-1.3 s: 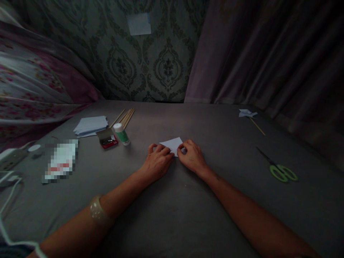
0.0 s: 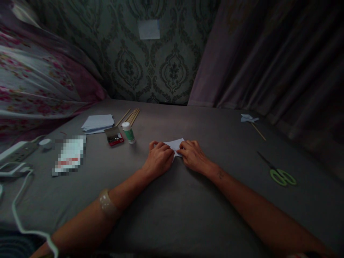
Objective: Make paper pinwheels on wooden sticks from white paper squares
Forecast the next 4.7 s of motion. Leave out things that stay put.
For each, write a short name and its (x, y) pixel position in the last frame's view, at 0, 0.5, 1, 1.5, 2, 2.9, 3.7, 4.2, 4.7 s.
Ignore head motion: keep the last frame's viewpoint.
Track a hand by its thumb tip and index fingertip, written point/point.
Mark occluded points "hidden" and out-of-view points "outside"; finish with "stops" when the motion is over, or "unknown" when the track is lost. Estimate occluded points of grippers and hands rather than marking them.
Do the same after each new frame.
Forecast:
left hand: (174, 154)/(174, 157) (170, 151)/(169, 151) (169, 149)/(169, 149) (167, 142)/(169, 142) (172, 151)/(175, 152) (171, 161)/(176, 162) (175, 163)/(175, 165) (176, 162)/(179, 162) (176, 162)/(179, 162)
right hand: (181, 153)/(177, 155) (182, 152)/(176, 154) (195, 148)/(187, 143) (187, 155)/(183, 150) (183, 158)/(180, 158) (180, 157)/(178, 159) (181, 155)/(181, 158) (181, 153)/(181, 156) (181, 152)/(180, 155)

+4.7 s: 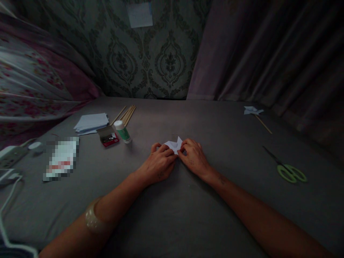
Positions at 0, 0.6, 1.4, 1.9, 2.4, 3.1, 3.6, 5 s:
left hand: (174, 162)/(178, 161) (175, 162)/(179, 161) (175, 162)/(178, 162) (175, 163)/(179, 162) (173, 156)/(175, 158) (172, 154)/(169, 152) (170, 156)/(169, 152) (159, 143)/(163, 141)

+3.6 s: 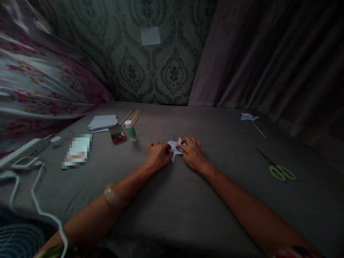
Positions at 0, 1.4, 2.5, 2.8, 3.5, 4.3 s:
left hand: (171, 153)/(171, 150) (162, 142)/(165, 140) (170, 153)/(172, 155) (170, 154)/(173, 154) (172, 154)/(172, 155) (172, 155)/(176, 155)
right hand: (184, 148)/(175, 148) (184, 152)/(176, 149) (179, 157)/(179, 158) (177, 156)/(178, 157) (178, 152)/(180, 155) (179, 152)/(180, 154)

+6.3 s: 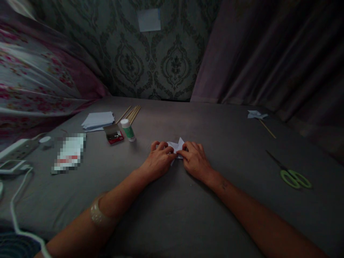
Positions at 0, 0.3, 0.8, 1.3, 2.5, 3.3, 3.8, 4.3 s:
folded white paper pinwheel: (177, 148) (177, 149) (174, 151) (176, 151) (179, 142) (184, 140) (180, 138) (179, 144)
left hand: (172, 159)/(178, 158) (172, 154)/(176, 155) (162, 145)/(167, 144) (160, 143)/(164, 140) (166, 140)/(166, 139) (172, 142)/(170, 141) (168, 140)/(166, 140) (173, 146)/(170, 142)
right hand: (183, 155)/(176, 155) (183, 152)/(175, 155) (183, 152)/(175, 155) (187, 149)/(179, 146) (200, 136)/(197, 133) (189, 139)/(186, 141) (188, 143)/(185, 138) (183, 145)/(181, 146)

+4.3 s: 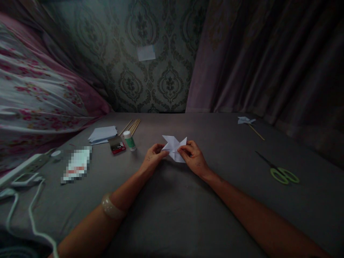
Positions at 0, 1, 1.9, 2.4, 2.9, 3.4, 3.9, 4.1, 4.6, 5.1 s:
folded white paper pinwheel: (175, 149) (174, 153) (174, 153) (174, 154) (175, 154) (175, 155) (175, 157) (175, 159) (176, 158) (177, 155)
left hand: (170, 151)/(167, 148) (175, 155)/(174, 154) (174, 155)/(172, 155) (174, 155)/(174, 153) (174, 154)/(174, 153) (175, 156)/(174, 155) (176, 158)/(176, 156) (176, 159)/(178, 156) (175, 159)/(176, 157) (174, 156)/(172, 158)
right hand: (178, 150)/(177, 152) (178, 152)/(179, 152) (177, 152)/(177, 153) (174, 154)/(174, 154) (175, 154)/(175, 156) (176, 156)/(177, 158) (175, 158)/(175, 160) (175, 159)/(175, 160) (175, 159)/(175, 160) (177, 154)/(177, 157)

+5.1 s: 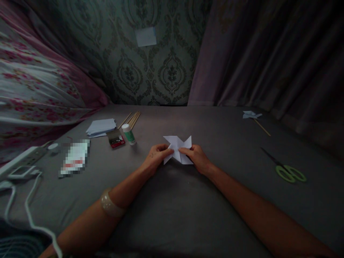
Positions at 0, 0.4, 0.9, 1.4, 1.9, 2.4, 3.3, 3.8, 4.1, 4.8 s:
folded white paper pinwheel: (178, 150) (178, 153) (180, 155) stops
small metal pin: hidden hidden hidden hidden hidden hidden hidden (113, 134) (118, 134) (156, 139)
left hand: (175, 151)/(172, 153) (176, 150)/(173, 154) (176, 157)/(176, 158) (152, 132)/(151, 136) (94, 132)/(94, 132) (111, 142)/(115, 143) (116, 142)/(119, 144) (113, 134)/(113, 138) (119, 136)/(119, 138) (160, 141)/(156, 147)
right hand: (178, 150)/(178, 152) (179, 154)/(179, 157) (180, 154)/(188, 155) (203, 151)/(200, 152) (203, 153)/(200, 153) (203, 153)/(200, 153) (203, 153)/(200, 153) (203, 153)/(200, 153) (203, 153)/(200, 152) (188, 147)/(185, 145)

